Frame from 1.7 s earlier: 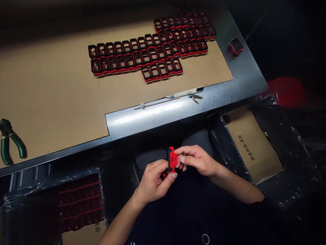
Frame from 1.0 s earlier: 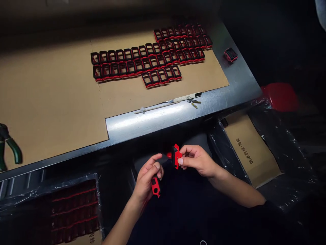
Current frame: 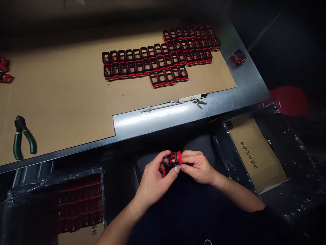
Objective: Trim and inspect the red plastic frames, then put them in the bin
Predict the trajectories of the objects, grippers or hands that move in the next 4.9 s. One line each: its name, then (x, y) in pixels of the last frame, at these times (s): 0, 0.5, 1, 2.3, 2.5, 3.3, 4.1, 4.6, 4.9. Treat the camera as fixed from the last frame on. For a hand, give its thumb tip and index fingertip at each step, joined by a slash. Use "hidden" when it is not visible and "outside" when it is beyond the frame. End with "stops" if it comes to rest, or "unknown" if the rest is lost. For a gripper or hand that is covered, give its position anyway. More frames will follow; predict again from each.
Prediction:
red and black plastic frame: (174, 159) (173, 161) (174, 162) (176, 164) (179, 169) (177, 167) (173, 162) (168, 166) (175, 172)
red and black plastic frame: (162, 171) (164, 172) (164, 173) hidden hidden (165, 176) (161, 183) (158, 176) (163, 182)
small metal nail clipper: (199, 103) (199, 103) (199, 103) (199, 103) (199, 103) (199, 103) (199, 103) (200, 103) (191, 156)
left hand: (177, 166)/(171, 153) (175, 169)/(170, 148) (174, 170)/(170, 150) (169, 168)/(167, 161) (171, 172)/(164, 171) (182, 177)/(160, 148) (174, 176)/(174, 153) (170, 174)/(164, 152) (174, 180)/(172, 156)
right hand: (176, 167)/(171, 166) (181, 159)/(172, 158) (180, 164)/(174, 163) (180, 160)/(178, 164) (186, 159)/(181, 165) (181, 164)/(171, 163) (177, 169)/(170, 169) (199, 106)/(204, 100) (193, 158)/(189, 150)

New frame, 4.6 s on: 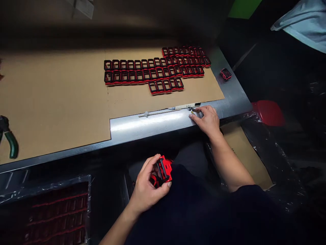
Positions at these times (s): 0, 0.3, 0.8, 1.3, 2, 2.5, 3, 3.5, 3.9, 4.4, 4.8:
red and black plastic frame: (164, 169) (170, 175) (174, 176) (174, 177) (152, 175) (153, 179) (160, 183) (164, 189) (165, 192) (167, 194) (162, 190)
red and black plastic frame: (154, 180) (158, 185) (161, 185) (161, 186) (155, 199) hidden hidden hidden hidden hidden hidden
small metal nail clipper: (194, 110) (186, 158) (187, 179) (186, 181) (182, 132) (183, 112) stops
left hand: (165, 178)/(160, 155) (170, 184)/(169, 158) (173, 186)/(173, 160) (174, 187)/(173, 162) (156, 193)/(154, 160) (162, 195)/(147, 162) (168, 192)/(150, 170) (170, 195)/(159, 176) (171, 201)/(160, 179) (171, 201)/(162, 180) (171, 201)/(158, 173)
right hand: (193, 113)/(197, 108) (188, 161)/(184, 154) (182, 190)/(182, 189) (183, 190)/(181, 189) (183, 138)/(184, 130) (173, 162)/(171, 161) (166, 186)/(159, 181) (168, 184)/(168, 193) (172, 187)/(175, 198) (172, 189)/(180, 199) (176, 182)/(170, 188)

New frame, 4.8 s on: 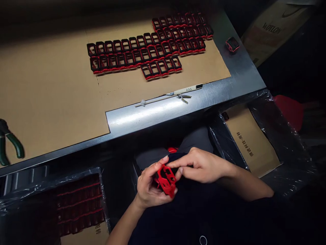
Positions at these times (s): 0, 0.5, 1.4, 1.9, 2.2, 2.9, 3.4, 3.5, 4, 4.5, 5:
red and black plastic frame: (167, 180) (164, 172) (162, 169) (126, 216) (111, 235) hidden hidden hidden hidden hidden hidden
red and black plastic frame: hidden hidden (152, 175) (135, 185) (125, 190) (108, 200) (173, 152) (175, 154) (176, 158) (176, 157) (175, 154)
left hand: (176, 188)/(160, 164) (176, 187)/(165, 158) (163, 183)/(161, 153) unknown
right hand: (180, 171)/(174, 177) (168, 174)/(169, 176) (168, 174)/(163, 170) (153, 165)/(157, 164) (151, 163)/(157, 159) (145, 184)/(146, 169) (173, 145)/(167, 141) (172, 146)/(166, 145) (175, 148)/(171, 139) (182, 165)/(174, 160) (174, 161)/(171, 160)

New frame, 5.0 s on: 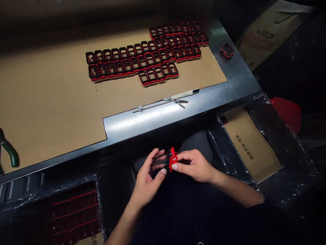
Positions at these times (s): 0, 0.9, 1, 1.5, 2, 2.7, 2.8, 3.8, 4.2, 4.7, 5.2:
red and black plastic frame: (172, 160) (169, 163) (168, 164) (170, 163) (171, 165) (173, 170) (173, 170) (174, 171) (170, 170) stops
left hand: (165, 167)/(159, 148) (176, 173)/(164, 152) (175, 173)/(162, 152) (172, 172)/(166, 152) (172, 172)/(160, 151) (177, 181)/(155, 152) (175, 178)/(153, 152) (178, 180)/(161, 151) (172, 178)/(162, 152) (173, 181)/(166, 156) (173, 181)/(158, 154)
right hand: (171, 167)/(169, 166) (171, 167)/(167, 169) (173, 165)/(167, 165) (176, 161)/(171, 160) (175, 163)/(172, 165) (178, 165)/(170, 168) (178, 164)/(170, 166) (174, 170)/(172, 170) (176, 153)/(176, 160) (172, 173)/(173, 171) (174, 171)/(174, 169)

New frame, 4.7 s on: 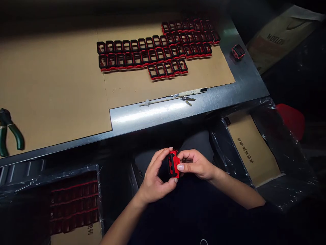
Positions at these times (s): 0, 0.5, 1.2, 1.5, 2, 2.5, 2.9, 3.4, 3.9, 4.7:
red and black plastic frame: (173, 165) (173, 165) (174, 166) (174, 167) (169, 166) (171, 169) (178, 168) (176, 171) (175, 170) (149, 170)
small metal nail clipper: (188, 100) (188, 100) (188, 100) (188, 100) (191, 102) (185, 146) (191, 169) (189, 173) (186, 175) (185, 117)
left hand: (175, 176)/(171, 150) (175, 176)/(163, 148) (176, 178)/(165, 151) (176, 177)/(169, 150) (174, 173)/(164, 152) (179, 181)/(168, 153) (182, 181)/(174, 153) (180, 189)/(171, 156) (180, 189)/(171, 156) (147, 191)/(153, 156)
right hand: (176, 168)/(177, 167) (179, 166)/(177, 165) (181, 169)/(178, 165) (178, 171)/(177, 167) (186, 108)/(193, 96) (189, 148)/(186, 143) (189, 175)/(187, 176) (187, 183)/(185, 181) (187, 183)/(184, 182) (185, 122)/(187, 114)

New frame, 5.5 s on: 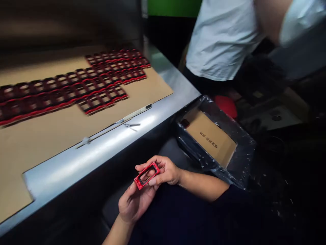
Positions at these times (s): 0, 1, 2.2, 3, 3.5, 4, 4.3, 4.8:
red and black plastic frame: (147, 176) hidden hidden hidden hidden (119, 212) (114, 221) hidden
red and black plastic frame: hidden hidden hidden (129, 198) (127, 189) (120, 203) (116, 207) (125, 203)
left hand: (134, 179)/(153, 173) (70, 175)/(66, 173) (62, 165)/(68, 159) (134, 168)/(138, 177) (139, 187)/(140, 183) (139, 200)/(126, 197) (137, 203)/(111, 192) (138, 205)/(119, 188)
right hand: (151, 182)/(145, 165) (180, 106)/(178, 108) (142, 79)/(144, 72) (138, 197)/(137, 191) (130, 174)/(122, 175) (131, 186)/(119, 175) (140, 203)/(134, 194) (138, 194)/(137, 191)

